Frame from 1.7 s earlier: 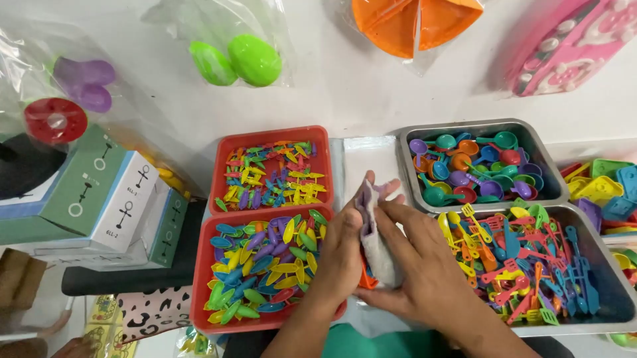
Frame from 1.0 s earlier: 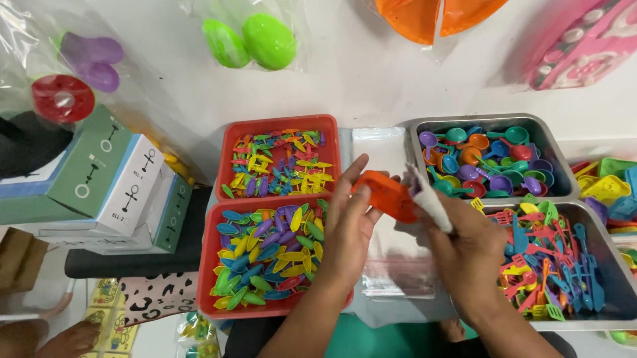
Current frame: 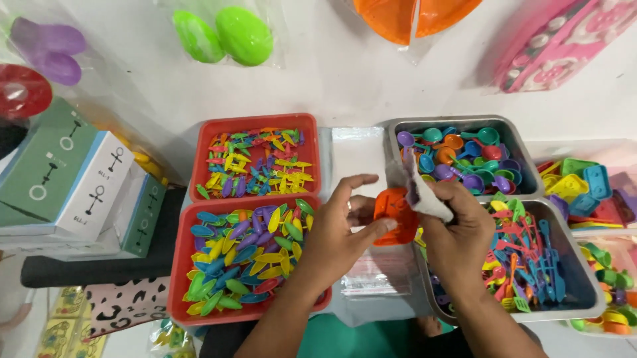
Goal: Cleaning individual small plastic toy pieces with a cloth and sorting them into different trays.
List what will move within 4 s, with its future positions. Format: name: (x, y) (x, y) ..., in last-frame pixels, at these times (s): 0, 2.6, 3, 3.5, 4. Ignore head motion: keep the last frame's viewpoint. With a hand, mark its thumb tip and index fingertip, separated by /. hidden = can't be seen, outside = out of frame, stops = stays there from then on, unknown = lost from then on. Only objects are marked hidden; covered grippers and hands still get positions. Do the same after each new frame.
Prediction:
small orange toy stove: (395, 216) (393, 189) (407, 189) (385, 230) (408, 202)
light grey cleaning cloth: (423, 191) (431, 202) (450, 190) (402, 200) (450, 187)
left hand: (394, 225)/(376, 179) (364, 202)/(360, 189) (386, 189)/(396, 154) (388, 221)/(382, 172) (398, 195)/(396, 179)
right hand: (419, 203)/(415, 191) (422, 207)/(427, 160) (476, 175)/(455, 150) (414, 229)/(395, 180) (444, 188)/(441, 171)

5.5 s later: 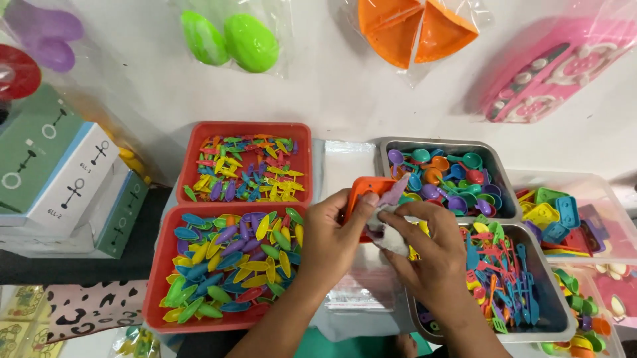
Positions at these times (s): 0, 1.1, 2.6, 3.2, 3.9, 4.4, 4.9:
small orange toy stove: (370, 202) (374, 215) (416, 211) (416, 211) (416, 211) (397, 221) (395, 234)
light grey cleaning cloth: (389, 224) (447, 206) (394, 270) (392, 235) (404, 250) (463, 213) (490, 210)
left hand: (373, 201)/(378, 209) (382, 221)/(371, 195) (419, 247)/(415, 236) (414, 250)/(395, 191) (407, 241)/(410, 223) (383, 228)/(370, 219) (352, 237)/(356, 198)
right hand: (389, 247)/(386, 214) (455, 206)/(452, 190) (406, 235)/(399, 225) (423, 226)/(408, 214) (409, 237)/(402, 223) (519, 190)/(494, 188) (527, 201)/(505, 187)

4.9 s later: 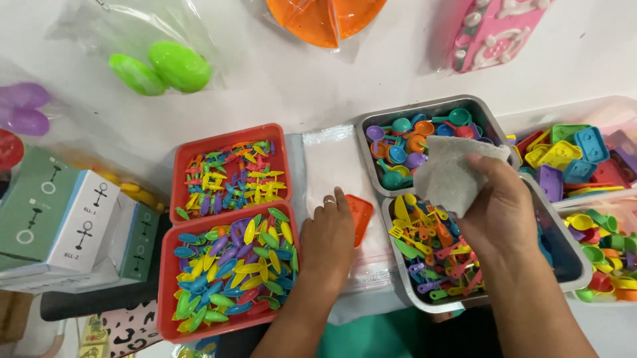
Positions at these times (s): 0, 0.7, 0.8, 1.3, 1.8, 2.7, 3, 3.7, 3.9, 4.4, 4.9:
small orange toy stove: (358, 218) (341, 203) (327, 213) (275, 203) (255, 200) (246, 202) (274, 205) (315, 197) (326, 187) (335, 194) (317, 206)
light grey cleaning cloth: (453, 174) (374, 189) (357, 196) (363, 208) (368, 205) (376, 220) (367, 213) (367, 209) (362, 221) (376, 197) (385, 196)
left hand: (338, 226)/(335, 187) (342, 207)/(354, 177) (334, 196)/(351, 169) (313, 192)/(345, 162) (321, 200)/(345, 163) (332, 206)/(347, 158) (308, 184)/(344, 156) (328, 192)/(360, 163) (328, 189)/(362, 165) (337, 193)/(366, 172) (337, 195)/(366, 175)
right hand: (484, 157)/(466, 146) (394, 215)/(387, 178) (368, 238)/(352, 197) (364, 238)/(350, 204) (364, 229)/(355, 196) (367, 230)/(354, 210) (371, 229)/(354, 195) (362, 232)/(351, 196) (359, 238)/(350, 207) (368, 214)/(367, 184) (379, 201)/(371, 187)

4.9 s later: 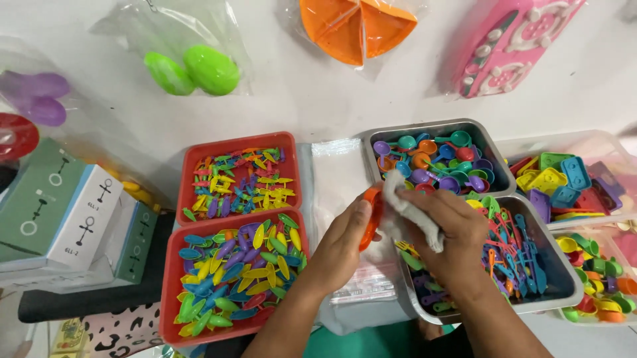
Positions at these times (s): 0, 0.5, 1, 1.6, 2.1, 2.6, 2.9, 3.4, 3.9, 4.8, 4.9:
small orange toy stove: (371, 216) (361, 198) (362, 193) (362, 199) (366, 223) (360, 197) (364, 197) (365, 198) (365, 200) (360, 208) (364, 201)
light grey cleaning cloth: (408, 209) (386, 225) (384, 245) (379, 244) (397, 230) (379, 251) (378, 253) (385, 234) (388, 227) (380, 235) (372, 247)
left hand: (364, 206)/(388, 187) (355, 205)/(377, 198) (348, 200)/(375, 192) (345, 201)/(375, 185) (353, 206)/(389, 189) (345, 201)/(374, 178) (345, 199)/(377, 180) (346, 198)/(379, 181) (345, 193)/(381, 173) (337, 202)/(374, 183) (339, 201)/(375, 182)
right hand: (401, 213)/(395, 199) (382, 235)/(379, 208) (379, 248)/(370, 222) (375, 252)/(366, 221) (384, 243)/(381, 213) (372, 265)/(364, 237) (374, 265)/(364, 235) (368, 248)/(366, 225) (376, 247)/(368, 222) (371, 253)/(362, 221) (367, 257)/(360, 227)

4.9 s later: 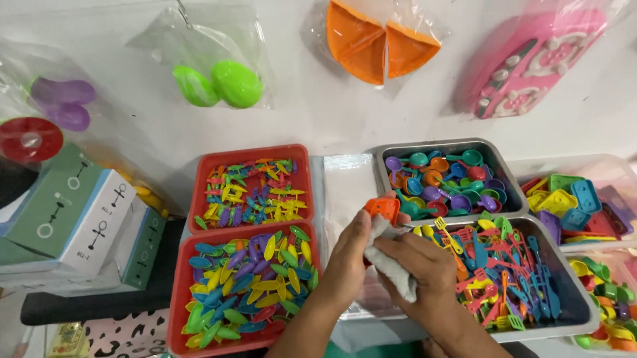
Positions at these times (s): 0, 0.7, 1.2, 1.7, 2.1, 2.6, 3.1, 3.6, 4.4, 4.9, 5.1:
small orange toy stove: (382, 214) (368, 220) (364, 220) (375, 209) (379, 223) (370, 222) (362, 217) (363, 216) (386, 213) (374, 226) (377, 238)
light grey cleaning cloth: (388, 260) (401, 248) (395, 254) (394, 261) (422, 232) (392, 238) (388, 246) (391, 246) (424, 223) (412, 215) (413, 225)
left hand: (359, 213)/(393, 195) (349, 206)/(384, 186) (347, 212)/(381, 183) (362, 218)/(385, 185) (357, 213)/(385, 185) (355, 209)/(389, 191) (343, 206)/(374, 180) (342, 209)/(374, 177) (379, 218)/(387, 190) (397, 229)/(378, 195) (403, 248)/(390, 211)
right hand: (383, 269)/(378, 239) (389, 262)/(384, 236) (386, 267)/(377, 246) (381, 268)/(372, 246) (411, 247)/(411, 221) (388, 258)/(377, 228) (385, 261)/(376, 232) (385, 262)/(372, 241) (417, 225)/(410, 212) (403, 230)/(398, 213) (407, 230)/(396, 213)

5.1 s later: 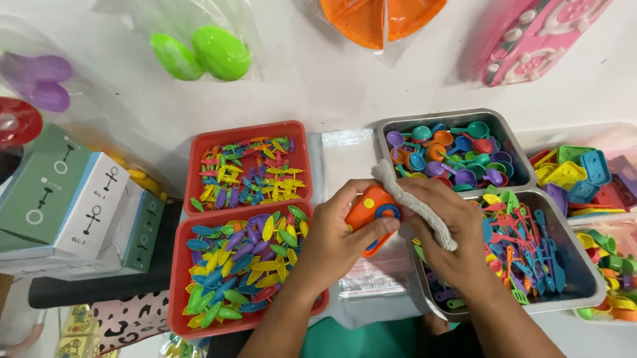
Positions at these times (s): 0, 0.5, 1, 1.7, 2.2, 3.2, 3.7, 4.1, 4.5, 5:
small orange toy stove: (372, 217) (366, 220) (328, 190) (304, 184) (347, 180) (320, 179) (338, 192) (353, 204) (347, 196) (360, 188)
light grey cleaning cloth: (410, 202) (394, 198) (373, 206) (340, 240) (371, 205) (337, 243) (370, 212) (387, 202) stops
left hand: (399, 226)/(386, 188) (387, 224)/(356, 155) (316, 175)/(316, 152) (278, 182)/(279, 154) (328, 191)/(364, 154) (280, 175)/(323, 140) (327, 184)/(361, 155) (359, 196)/(380, 180) (354, 189)/(375, 170) (349, 184)/(369, 156)
right hand: (404, 207)/(392, 190) (395, 212)/(382, 194) (368, 234)/(361, 201) (345, 270)/(331, 228) (362, 229)/(360, 181) (344, 279)/(328, 239) (372, 226)/(364, 190) (382, 216)/(377, 185) (379, 223)/(371, 192) (381, 205)/(372, 198)

